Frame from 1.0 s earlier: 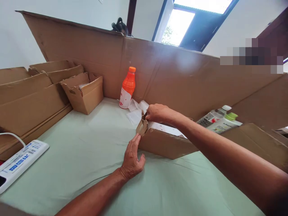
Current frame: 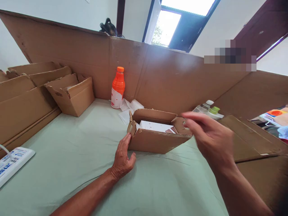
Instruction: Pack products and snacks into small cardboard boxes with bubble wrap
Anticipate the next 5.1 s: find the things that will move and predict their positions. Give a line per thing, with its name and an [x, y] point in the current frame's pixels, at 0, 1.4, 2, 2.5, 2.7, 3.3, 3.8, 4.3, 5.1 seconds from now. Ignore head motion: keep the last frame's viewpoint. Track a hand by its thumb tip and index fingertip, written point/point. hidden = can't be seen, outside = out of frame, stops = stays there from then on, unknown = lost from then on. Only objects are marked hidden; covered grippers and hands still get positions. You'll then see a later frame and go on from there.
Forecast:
small cardboard box with white carton: [157, 132] [61, 120] [64, 122] [72, 131] [71, 132] [70, 131] [42, 130] [45, 115] [35, 112]
white power bank with cable: [14, 163] [14, 163] [14, 163] [14, 163] [1, 169] outside outside stops
left hand: [132, 153]/[132, 135] [60, 155]/[29, 147] [59, 156]/[37, 148] [33, 148]/[23, 139] [17, 161]/[6, 151] [3, 181]/outside [23, 163]/[8, 140] [22, 138]/[14, 120] outside
right hand: [187, 120]/[182, 117] [79, 124]/[85, 115] [82, 127]/[88, 117] [93, 160]/[98, 138] [85, 161]/[94, 135] [79, 156]/[88, 146] [61, 158]/[69, 150] [55, 145]/[62, 142] [61, 142]/[58, 137]

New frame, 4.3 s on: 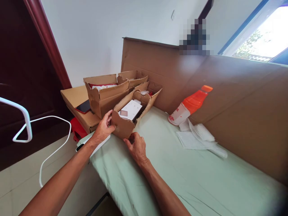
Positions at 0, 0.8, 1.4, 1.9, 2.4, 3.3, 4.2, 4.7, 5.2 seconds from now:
smartphone in red case: [84, 107] [86, 106] [81, 111] [88, 139] [116, 158] [121, 159] [105, 159] [76, 114] [84, 104]
left hand: [116, 125]/[113, 110] [89, 112]/[81, 101] [81, 120]/[72, 110] [75, 155]/[75, 144] [96, 155]/[103, 151] [112, 154]/[113, 149] [97, 155]/[97, 153] [70, 109]/[73, 109] [81, 99]/[77, 98]
right hand: [125, 138]/[129, 138] [126, 137]/[125, 131] [127, 135]/[125, 131] [95, 157]/[94, 149] [123, 168]/[116, 157] [132, 167]/[129, 152] [134, 163]/[124, 155] [135, 162]/[125, 159] [132, 163]/[124, 160]

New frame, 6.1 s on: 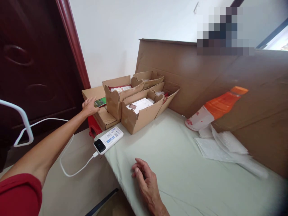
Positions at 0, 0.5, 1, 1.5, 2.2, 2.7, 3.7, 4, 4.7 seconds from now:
white power bank with cable: [108, 140] [110, 139] [114, 133] [115, 133] [112, 132] stops
left hand: [99, 109]/[97, 99] [110, 146]/[110, 130] [115, 138]/[115, 123] [115, 138]/[116, 123] [138, 147]/[142, 139] [162, 136]/[164, 128] outside outside outside
right hand: [137, 168]/[134, 161] [136, 169]/[133, 161] [135, 170]/[132, 161] [134, 171]/[132, 162] [132, 181]/[127, 174] outside/[187, 213] unknown

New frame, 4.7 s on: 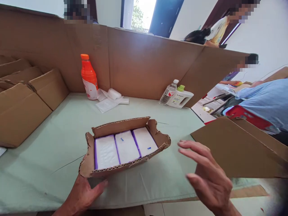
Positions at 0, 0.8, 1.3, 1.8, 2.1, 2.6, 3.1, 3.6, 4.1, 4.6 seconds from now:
small cardboard box with purple tissue packs: [124, 150] [114, 123] [115, 124] [116, 125] [111, 125] [104, 124] [106, 124] [112, 119] [114, 121] [114, 121]
long bubble wrap strip: [114, 94] [114, 94] [115, 94] [132, 93] [163, 123] [155, 131] [153, 132] [159, 157] [160, 167] [171, 169]
left hand: [103, 175]/[96, 154] [93, 132]/[92, 126] unknown
right hand: [182, 167]/[176, 151] [136, 131]/[134, 137] [116, 97]/[113, 94] [147, 80]/[150, 82] [176, 126]/[178, 129] [167, 129]/[167, 129] [168, 135]/[170, 136] [172, 153]/[175, 156] [174, 166]/[181, 173] [185, 167]/[188, 167]

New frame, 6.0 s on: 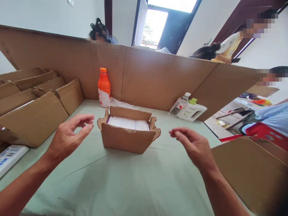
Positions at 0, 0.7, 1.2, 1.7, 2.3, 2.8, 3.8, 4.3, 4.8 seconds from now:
small cardboard box with purple tissue packs: [128, 131] [108, 131] [78, 102] [78, 93] [78, 95] stops
small cardboard box with white carton: [252, 171] [252, 171] [252, 171] [252, 171] [252, 171] [261, 176] [131, 145] [122, 141] [114, 138]
short bubble wrap piece: [134, 109] [134, 109] [134, 109] [134, 109] [134, 109] [134, 109] [134, 109] [134, 109] [148, 110]
left hand: [98, 124]/[98, 117] [89, 161]/[82, 145] [82, 121]/[75, 113] [82, 115]/[81, 112] [98, 130]/[96, 125] outside/[152, 193] [107, 161]/[104, 139] unknown
right hand: [169, 130]/[166, 129] [126, 132]/[126, 124] [85, 125]/[90, 110] [84, 113]/[90, 108] [124, 165]/[124, 156] [253, 158]/[270, 165] [159, 148]/[153, 147] [141, 118]/[141, 118] [150, 114]/[150, 114]

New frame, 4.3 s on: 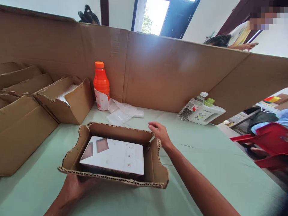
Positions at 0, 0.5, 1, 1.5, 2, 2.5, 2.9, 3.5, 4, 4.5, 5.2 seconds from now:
small cardboard box with white carton: [127, 171] [117, 162] [109, 156] [105, 152] [101, 149] [98, 146] [98, 146] [96, 149] [105, 133] stops
short bubble wrap piece: [139, 113] [157, 117] [156, 149] [146, 142] stops
bubble wrap pouch: [121, 114] [121, 114] [121, 114] [121, 114] [121, 114] [123, 109] [153, 118] [167, 162] stops
right hand: [148, 127]/[147, 127] [160, 122]/[159, 123] [164, 161]/[158, 152] [131, 123]/[127, 125] [146, 109]/[144, 104] [127, 116]/[129, 112] [173, 119]/[168, 120] [130, 193]/[129, 166] [142, 150]/[137, 142] [174, 207]/outside outside/[146, 204]

